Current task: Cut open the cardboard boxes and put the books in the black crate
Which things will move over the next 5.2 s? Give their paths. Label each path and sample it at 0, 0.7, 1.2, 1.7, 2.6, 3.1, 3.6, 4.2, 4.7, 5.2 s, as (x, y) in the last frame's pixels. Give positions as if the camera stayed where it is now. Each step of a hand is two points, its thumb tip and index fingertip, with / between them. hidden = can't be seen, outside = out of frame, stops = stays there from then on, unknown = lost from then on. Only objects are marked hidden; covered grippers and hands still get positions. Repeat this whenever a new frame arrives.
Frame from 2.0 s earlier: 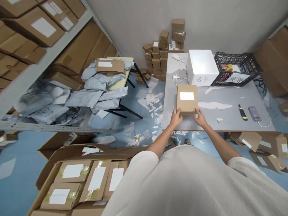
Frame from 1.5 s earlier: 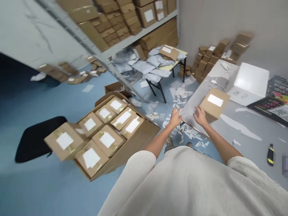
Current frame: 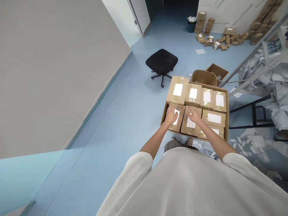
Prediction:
brown cardboard box with white labels: (178, 90) (178, 92) (179, 85) (202, 81) outside outside outside outside outside outside
left hand: (176, 113)/(176, 106) (174, 104)/(173, 98) (173, 98)/(173, 92) (189, 100)/(190, 88) (269, 189)/(285, 185) outside outside outside (263, 192)/(271, 186) (219, 141)/(223, 134)
right hand: (187, 113)/(186, 106) (181, 109)/(183, 102) (180, 102)/(185, 96) (197, 104)/(205, 97) (284, 212)/outside outside outside outside (274, 207)/(278, 199) (227, 148)/(228, 140)

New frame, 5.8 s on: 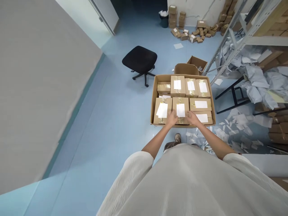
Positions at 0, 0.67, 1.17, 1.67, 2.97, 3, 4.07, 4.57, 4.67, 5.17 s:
brown cardboard box with white labels: (180, 110) (182, 106) (211, 100) (264, 139) outside outside outside outside (285, 169) (282, 168)
left hand: (177, 117)/(177, 111) (178, 111)/(178, 107) (204, 108)/(207, 102) (250, 141)/(258, 136) (287, 185)/outside outside (285, 170)/(283, 166) (276, 164)/(273, 157) (272, 159)/(271, 155) (268, 155)/(266, 155)
right hand: (186, 116)/(186, 112) (188, 110)/(190, 107) (218, 110)/(219, 107) unknown

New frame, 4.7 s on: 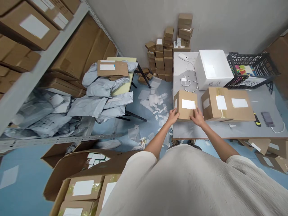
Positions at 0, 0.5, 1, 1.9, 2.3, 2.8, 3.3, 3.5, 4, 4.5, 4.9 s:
brown cardboard box with white labels: (241, 106) (241, 106) (241, 106) (241, 106) (241, 106) (241, 106) (241, 106) (241, 106) (241, 106) (241, 102) (233, 102)
brown cardboard box with white labels: (218, 104) (218, 104) (218, 104) (220, 101) (224, 102) (213, 101) (204, 103) (204, 104) (206, 103) stops
left hand: (179, 113)/(177, 108) (177, 113)/(177, 110) (176, 113)/(176, 107) (213, 112)/(212, 106) (218, 113)/(216, 107) (199, 108)/(196, 105) (198, 116)/(191, 108) (198, 119)/(192, 108) (207, 112)/(205, 104) (234, 113)/(232, 107) (235, 113)/(233, 107)
right hand: (190, 116)/(192, 109) (190, 116)/(192, 109) (192, 115)/(192, 109) (224, 109)/(222, 105) (229, 107)/(227, 104) (216, 109)/(213, 104) (207, 115)/(206, 109) (207, 116)/(206, 109) (218, 111)/(216, 107) (243, 110)/(242, 103) (238, 110)/(235, 105)

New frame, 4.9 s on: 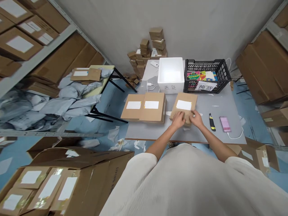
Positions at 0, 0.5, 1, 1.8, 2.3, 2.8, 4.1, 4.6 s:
brown cardboard box with white labels: (184, 107) (182, 107) (182, 109) (189, 112) (190, 107) (190, 112) (191, 108) (191, 112)
left hand: (184, 119)/(185, 113) (179, 121)/(181, 117) (176, 124)/(176, 118) (177, 108)/(173, 102) (176, 102)/(170, 100) (177, 113)/(173, 109) (179, 110)/(174, 107) (180, 114)/(175, 110)
right hand: (190, 116)/(190, 111) (190, 109)/(190, 103) (192, 102)/(195, 98) (202, 107)/(205, 104) (207, 102)/(207, 103) (203, 111)/(204, 109) (206, 110)/(207, 108) (202, 114)/(202, 114)

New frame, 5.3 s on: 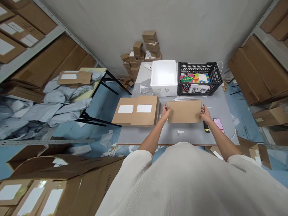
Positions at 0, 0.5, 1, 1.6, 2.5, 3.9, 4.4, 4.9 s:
brown cardboard box with white labels: (184, 112) (185, 113) (185, 113) (176, 109) (192, 109) (183, 110) stops
left hand: (171, 108)/(166, 104) (173, 115)/(170, 113) (175, 116)/(174, 111) (188, 113)/(184, 105) (184, 113)/(180, 104) (170, 112)/(169, 108) (178, 118)/(178, 113) (181, 119)/(180, 114)
right hand: (198, 114)/(202, 104) (199, 114)/(199, 113) (199, 114)/(199, 111) (193, 110)/(189, 108) (201, 111)/(204, 106) unknown

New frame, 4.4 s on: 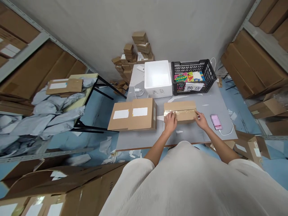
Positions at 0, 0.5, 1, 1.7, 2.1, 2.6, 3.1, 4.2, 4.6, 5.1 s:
black and yellow utility knife: (205, 122) (205, 122) (209, 117) (208, 116) (209, 116) (205, 102) (161, 111) (166, 112) (188, 108) (212, 105)
right hand: (194, 117)/(195, 111) (207, 122)/(207, 120) (203, 125)/(204, 123) (202, 125)/(205, 124) (202, 124)/(205, 122) (205, 103)/(204, 105) (179, 110)/(178, 110) (183, 109)/(183, 109) (198, 108)/(198, 108) (212, 108)/(210, 108)

